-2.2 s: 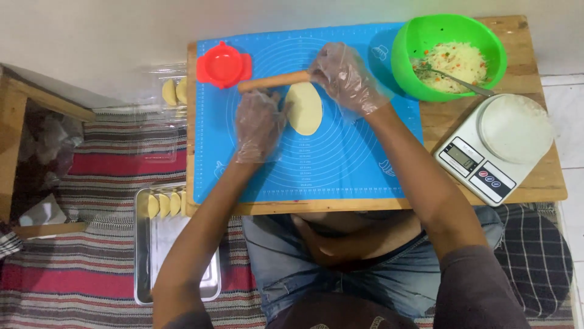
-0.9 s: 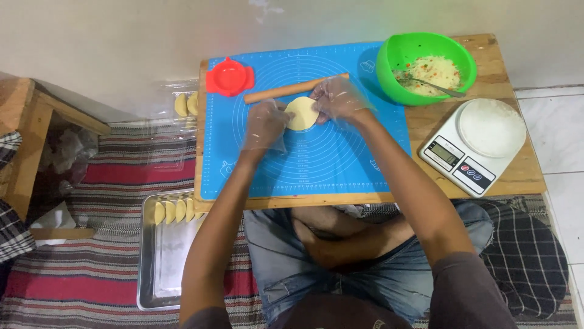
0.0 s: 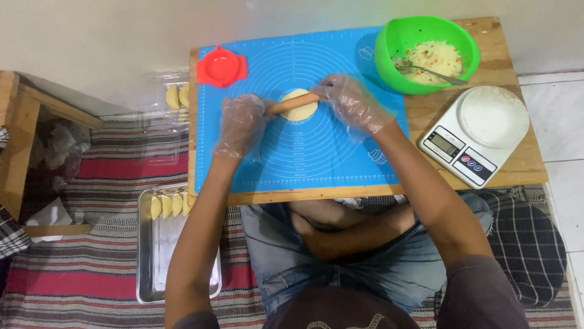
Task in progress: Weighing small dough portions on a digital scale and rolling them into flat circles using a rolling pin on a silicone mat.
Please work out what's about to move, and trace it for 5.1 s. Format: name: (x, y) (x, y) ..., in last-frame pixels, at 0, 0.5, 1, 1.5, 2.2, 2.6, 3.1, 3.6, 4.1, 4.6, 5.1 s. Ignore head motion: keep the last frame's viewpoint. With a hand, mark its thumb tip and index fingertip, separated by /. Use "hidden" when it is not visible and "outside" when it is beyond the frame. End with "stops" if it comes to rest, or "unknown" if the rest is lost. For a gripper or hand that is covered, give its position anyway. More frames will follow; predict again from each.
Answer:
wooden rolling pin: (294, 103) (301, 107) (306, 121) (303, 135) (297, 105) (293, 93) (286, 75) stops
left hand: (270, 121)/(264, 111) (290, 106)/(279, 83) (297, 132)/(290, 103) (282, 153)/(283, 131) (294, 83)/(272, 61) (283, 60)/(264, 42) (278, 47)/(261, 58) (288, 87)/(288, 90) (314, 119)/(306, 85) (303, 98)/(308, 93) (290, 104)/(287, 101)
right hand: (325, 91)/(323, 83) (331, 113)/(317, 97) (344, 128)/(325, 120) (338, 134)/(324, 119) (297, 77)/(306, 50) (289, 60)/(308, 50) (300, 42)/(303, 39) (302, 81)/(299, 71) (305, 104)/(304, 105) (313, 121)/(315, 104) (308, 104)/(309, 96)

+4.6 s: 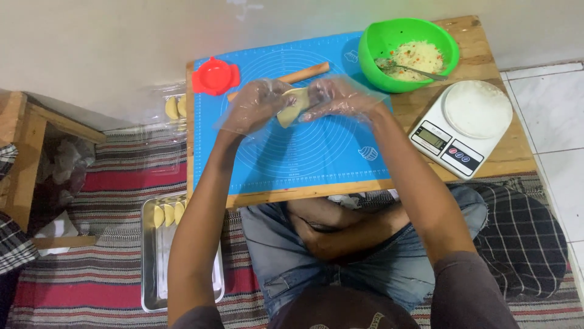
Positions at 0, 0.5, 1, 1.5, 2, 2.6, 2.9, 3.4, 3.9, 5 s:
wooden rolling pin: (283, 80) (283, 80) (283, 80) (284, 91) (290, 113) (285, 121) (283, 128) (276, 136) (287, 116) (308, 129)
left hand: (293, 96)/(298, 92) (283, 105)/(281, 103) (270, 109)/(273, 106) (263, 84)/(259, 97) (302, 67)/(293, 64) (302, 79)/(282, 65) (298, 89)/(282, 63) (263, 103)/(259, 94) (273, 111)/(257, 94) (319, 142)/(287, 121)
right hand: (303, 117)/(305, 101) (300, 104)/(301, 97) (314, 114)/(304, 98) (308, 86)/(300, 82) (310, 112)/(306, 107) (297, 149)/(301, 121) (294, 160)/(296, 134) (305, 152)/(303, 154) (301, 94)/(292, 94) (293, 98)/(286, 76)

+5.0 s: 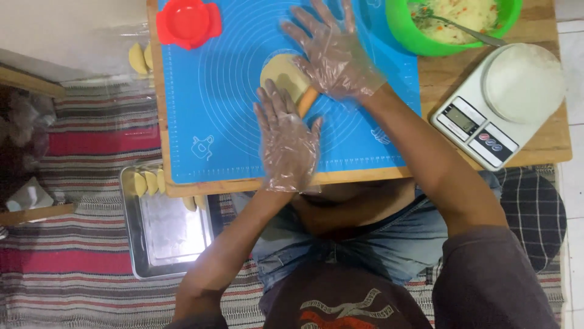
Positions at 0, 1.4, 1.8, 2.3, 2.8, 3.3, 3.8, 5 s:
wooden rolling pin: (308, 99) (295, 79) (301, 68) (310, 59) (311, 46) (283, 78) (286, 62) (274, 60)
left hand: (322, 116)/(282, 87) (303, 31)/(290, 6) (318, 24)/outside (340, 1)/outside outside (269, 35)/(255, 20) (281, 27)/outside (261, 76)/(258, 79)
right hand: (291, 58)/(282, 23) (313, 94)/(323, 84) (296, 76)/(328, 35) (320, 50)/(339, 26) (324, 61)/(336, 45) (290, 80)/(288, 69) (281, 30)/(297, 7) (303, 34)/(293, 33)

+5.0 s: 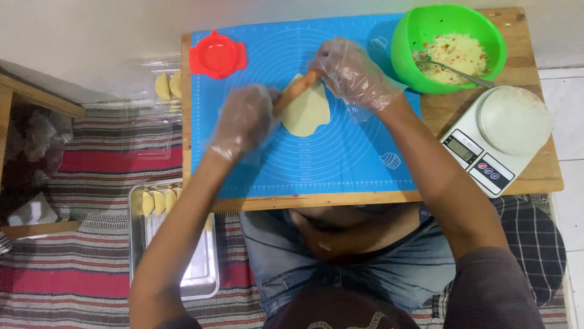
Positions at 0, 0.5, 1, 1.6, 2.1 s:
wooden rolling pin: (293, 91) (298, 103) (279, 95) (262, 85) (279, 99)
left hand: (281, 104)/(278, 107) (309, 114)/(271, 89) (280, 90)/(245, 68) (266, 103)/(243, 99) (275, 105)/(269, 94)
right hand: (318, 71)/(310, 70) (293, 70)/(285, 59) (257, 53)/(263, 42) (256, 24)/(250, 16) (297, 100)/(294, 95)

